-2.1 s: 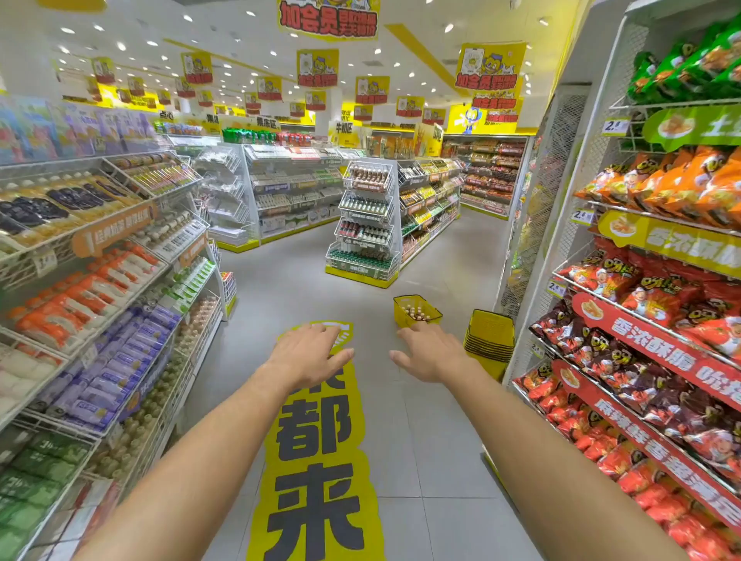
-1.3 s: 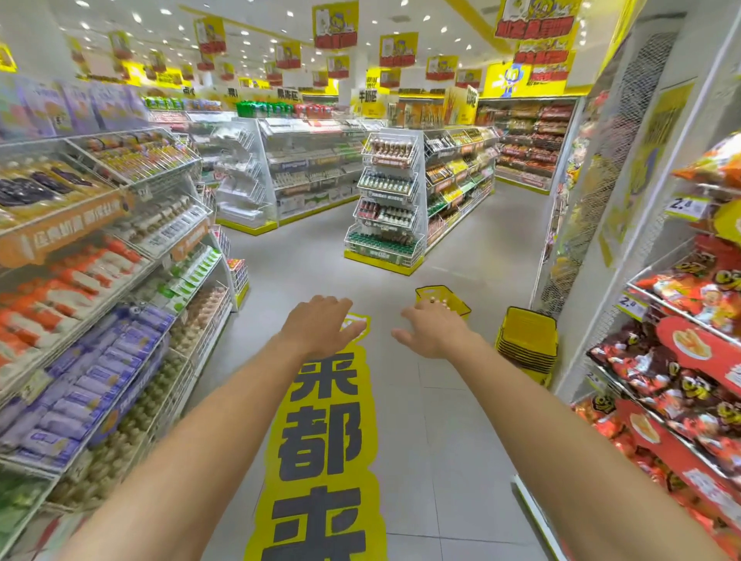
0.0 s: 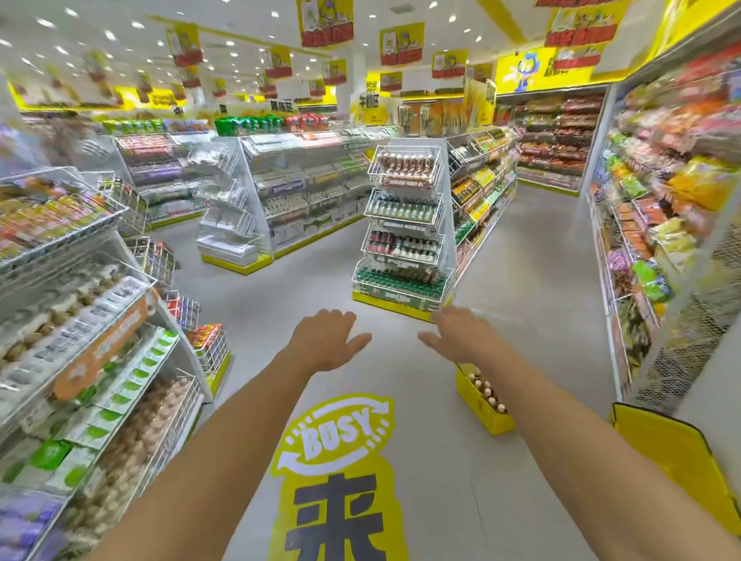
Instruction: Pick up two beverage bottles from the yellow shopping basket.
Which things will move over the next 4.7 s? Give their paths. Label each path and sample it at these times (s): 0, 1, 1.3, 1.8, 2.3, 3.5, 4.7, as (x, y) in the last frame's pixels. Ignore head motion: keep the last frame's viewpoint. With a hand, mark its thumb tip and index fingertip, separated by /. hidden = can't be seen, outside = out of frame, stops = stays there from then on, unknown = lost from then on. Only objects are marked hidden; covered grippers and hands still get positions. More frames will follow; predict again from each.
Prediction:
brown Nescafe coffee bottle: hidden hidden hidden hidden hidden (510, 317) (499, 368)
brown Nescafe coffee bottle: hidden hidden hidden hidden hidden (520, 332) (516, 390)
left hand: (367, 335)/(347, 322) (380, 222)/(371, 224) (394, 210)/(385, 211) (459, 202)/(454, 204) (515, 208)/(517, 210) (510, 312)/(506, 315) (502, 366)/(499, 367)
right hand: (421, 333)/(437, 323) (409, 227)/(418, 225) (414, 211)/(422, 212) (475, 208)/(483, 208) (524, 216)/(536, 221) (519, 331)/(526, 342) (518, 386)/(521, 390)

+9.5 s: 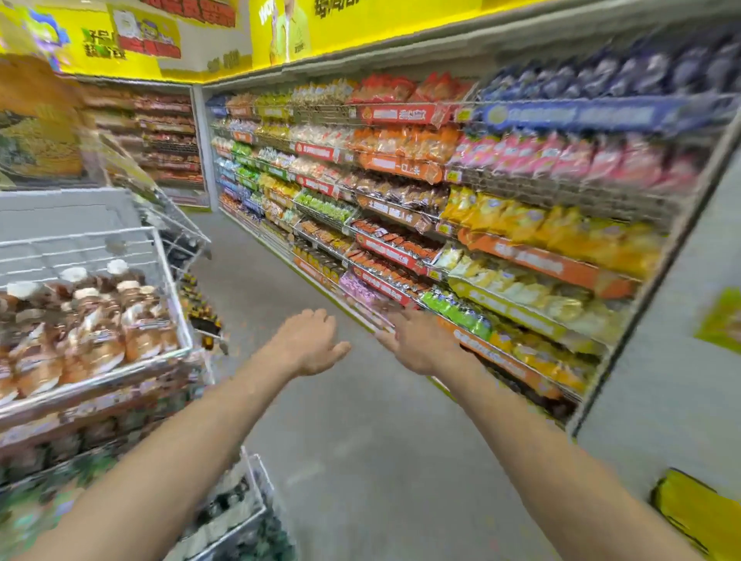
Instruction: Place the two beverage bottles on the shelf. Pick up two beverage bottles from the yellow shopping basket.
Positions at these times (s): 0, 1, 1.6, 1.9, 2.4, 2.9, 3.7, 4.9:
brown Nescafe coffee bottle: hidden outside outside outside outside outside (589, 476) outside
brown Nescafe coffee bottle: hidden outside outside outside outside outside (629, 449) (67, 329)
left hand: (352, 342)/(328, 330) (604, 459)/(574, 449) outside outside outside (572, 555)/(561, 548) (578, 422)/(549, 440) (6, 281)/outside
right hand: (375, 329)/(389, 317) (649, 476)/(654, 471) outside outside outside (585, 536)/(591, 546) (594, 398)/(572, 404) (24, 267)/(71, 295)

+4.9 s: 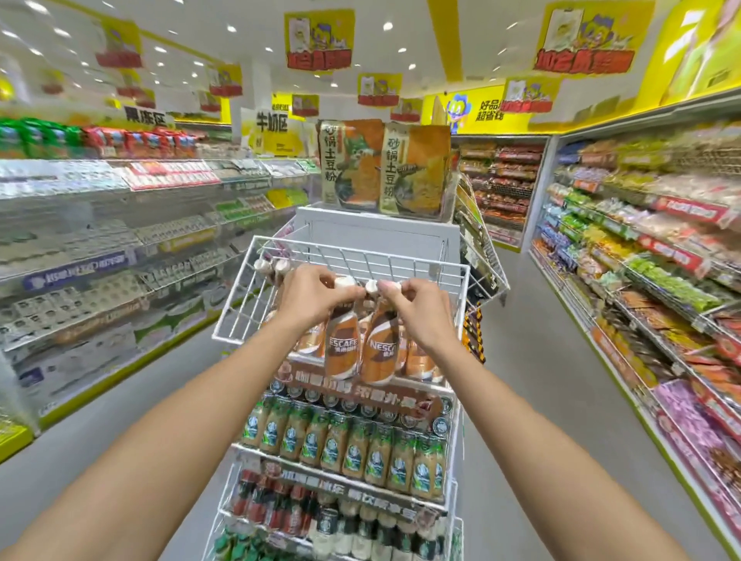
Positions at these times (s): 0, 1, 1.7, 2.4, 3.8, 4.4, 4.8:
left hand: (366, 287)/(327, 302) (360, 307)/(345, 312) (369, 312)/(352, 310) unknown
right hand: (378, 280)/(394, 309) (368, 307)/(382, 317) (381, 292)/(396, 300) unknown

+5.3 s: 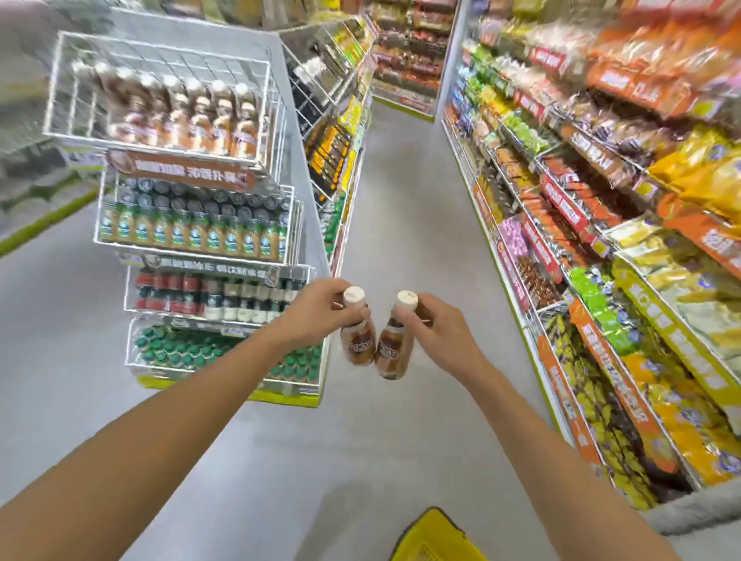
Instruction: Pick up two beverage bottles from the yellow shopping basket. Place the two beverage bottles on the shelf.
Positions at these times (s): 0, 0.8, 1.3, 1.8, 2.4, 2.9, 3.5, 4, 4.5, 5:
brown Nescafe coffee bottle: (358, 330) (119, 148) (108, 104) (125, 116) (140, 130) (141, 123) stops
brown Nescafe coffee bottle: (396, 339) (157, 146) (129, 99) (142, 115) (153, 127) (161, 129) stops
left hand: (366, 315)/(356, 314) (123, 113)/(126, 120) (110, 78)/(104, 81) (139, 93)/(135, 99) (144, 102)/(145, 103) (129, 84)/(123, 94) (312, 214)/(332, 207) (468, 456)/(489, 439) (486, 484)/(481, 467) outside
right hand: (400, 308)/(401, 317) (147, 105)/(147, 116) (120, 62)/(130, 80) (140, 80)/(160, 90) (159, 103)/(164, 107) (145, 87)/(167, 94) (349, 225)/(378, 237) (531, 527)/outside (547, 555)/(562, 554) outside

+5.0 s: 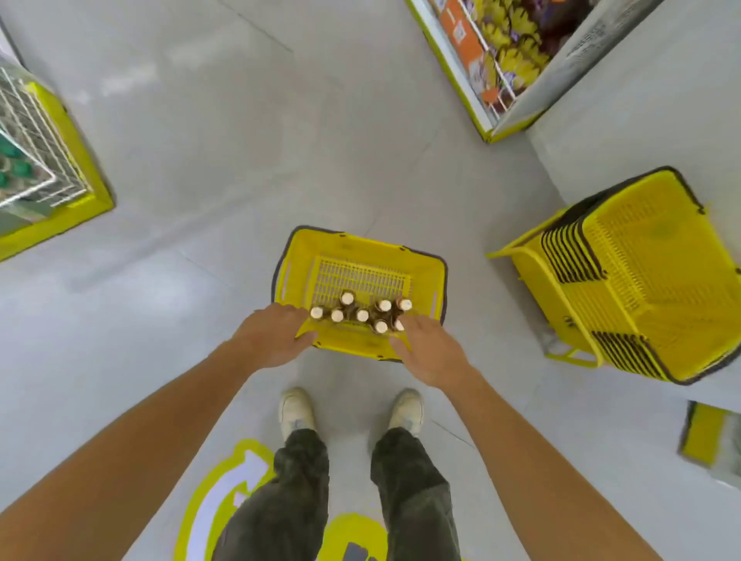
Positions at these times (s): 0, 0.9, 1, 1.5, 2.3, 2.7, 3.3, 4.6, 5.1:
brown Nescafe coffee bottle: (347, 302) (350, 295) (351, 290) (352, 271) hidden hidden hidden hidden hidden
brown Nescafe coffee bottle: (403, 308) (403, 297) (402, 293) (395, 269) hidden hidden hidden hidden hidden
left hand: (313, 330)/(300, 317) (357, 284)/(347, 284) (356, 275)/(349, 276) (353, 257)/(349, 250) unknown
right hand: (394, 337)/(406, 321) (401, 291)/(412, 289) (401, 283)/(410, 285) (399, 254)/(405, 251) unknown

